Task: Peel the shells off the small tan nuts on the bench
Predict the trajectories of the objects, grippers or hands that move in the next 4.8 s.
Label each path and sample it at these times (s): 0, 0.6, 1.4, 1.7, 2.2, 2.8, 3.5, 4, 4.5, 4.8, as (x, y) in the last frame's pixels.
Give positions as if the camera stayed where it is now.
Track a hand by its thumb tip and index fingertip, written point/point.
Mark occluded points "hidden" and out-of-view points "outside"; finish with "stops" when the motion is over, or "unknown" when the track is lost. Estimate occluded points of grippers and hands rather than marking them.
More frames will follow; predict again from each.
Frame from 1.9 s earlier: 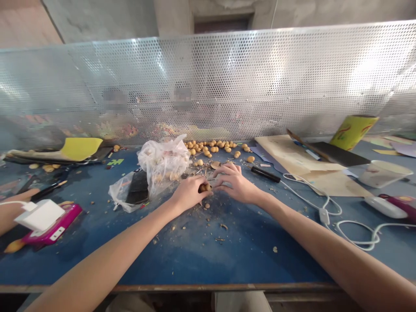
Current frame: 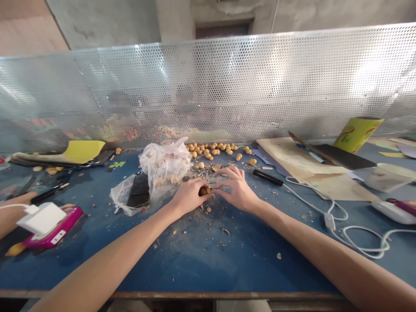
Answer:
left hand: (213, 195)/(208, 191) (214, 194)/(215, 188) (214, 196)/(215, 188) (215, 196)/(215, 189) (215, 198)/(217, 191) (214, 197)/(215, 189) stops

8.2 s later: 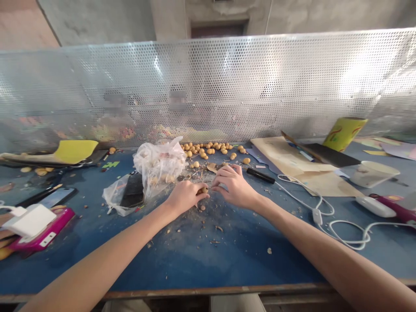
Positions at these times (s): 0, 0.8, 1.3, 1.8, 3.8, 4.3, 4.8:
black smartphone: (133, 191) (133, 191) (133, 191) (133, 191) (133, 193) (124, 171) (142, 168)
left hand: (208, 195)/(206, 187) (208, 195)/(206, 188) (208, 195)/(207, 188) (208, 196)/(206, 187) (149, 166)/(135, 175) (139, 163)/(122, 163) unknown

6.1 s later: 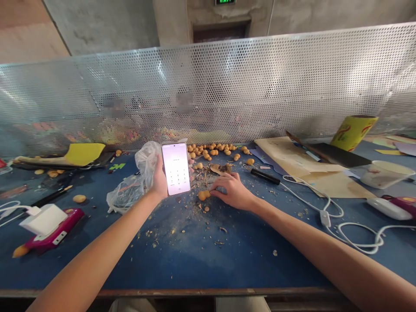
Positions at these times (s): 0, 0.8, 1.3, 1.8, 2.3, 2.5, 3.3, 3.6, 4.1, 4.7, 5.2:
black smartphone: (176, 169) (179, 171) (180, 172) (181, 173) (185, 177) (186, 176) (147, 171) (139, 186) stops
left hand: (159, 153)/(187, 153) (161, 155)/(190, 156) (162, 156)/(190, 158) (164, 157)/(190, 158) (168, 160)/(194, 160) (169, 160)/(194, 160) (140, 148)/(163, 163) (140, 157)/(139, 167) (211, 205)/(208, 199) (208, 195)/(209, 188) (207, 196)/(209, 188)
right hand: (212, 191)/(213, 193) (212, 191)/(212, 193) (212, 192)/(212, 193) (211, 192)/(212, 193) (209, 199)/(199, 190) (208, 199)/(198, 191) (215, 205)/(209, 187) (216, 200)/(214, 196) (215, 194)/(215, 195) (220, 191)/(211, 193) (220, 194)/(215, 197)

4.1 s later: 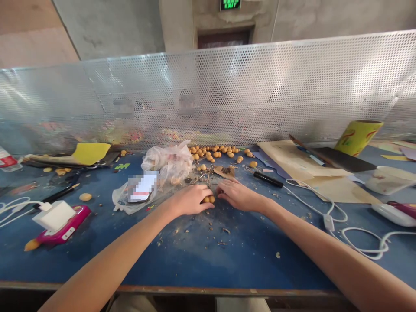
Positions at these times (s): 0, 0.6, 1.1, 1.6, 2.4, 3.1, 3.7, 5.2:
left hand: (215, 206)/(212, 200) (211, 196)/(212, 189) (210, 197)/(212, 190) (208, 196)/(208, 194) (208, 195)/(207, 194) (208, 197)/(208, 194) stops

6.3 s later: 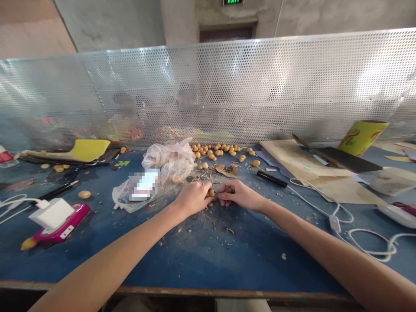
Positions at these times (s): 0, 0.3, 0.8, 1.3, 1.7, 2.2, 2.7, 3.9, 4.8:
small tan nut: (211, 192) (211, 193) (210, 193) (210, 192) (210, 192) (210, 192) (192, 173) (209, 188) (210, 192)
thin metal blade: (218, 188) (219, 187) (217, 188) (219, 189) (220, 189) (221, 184) (226, 180) (218, 187) (218, 190)
left hand: (212, 197)/(208, 193) (213, 198)/(208, 192) (213, 198)/(208, 193) (215, 198)/(209, 192) (215, 199)/(209, 192) (216, 197)/(209, 192) (194, 165)/(205, 171) (215, 195)/(218, 187) (215, 197)/(217, 191)
right hand: (218, 196)/(219, 196) (219, 196)/(220, 198) (222, 194)/(218, 196) (223, 196)/(221, 199) (224, 196)/(221, 200) (229, 188)/(222, 189) (232, 183)/(227, 186) (225, 189)/(220, 191) (223, 195)/(216, 198)

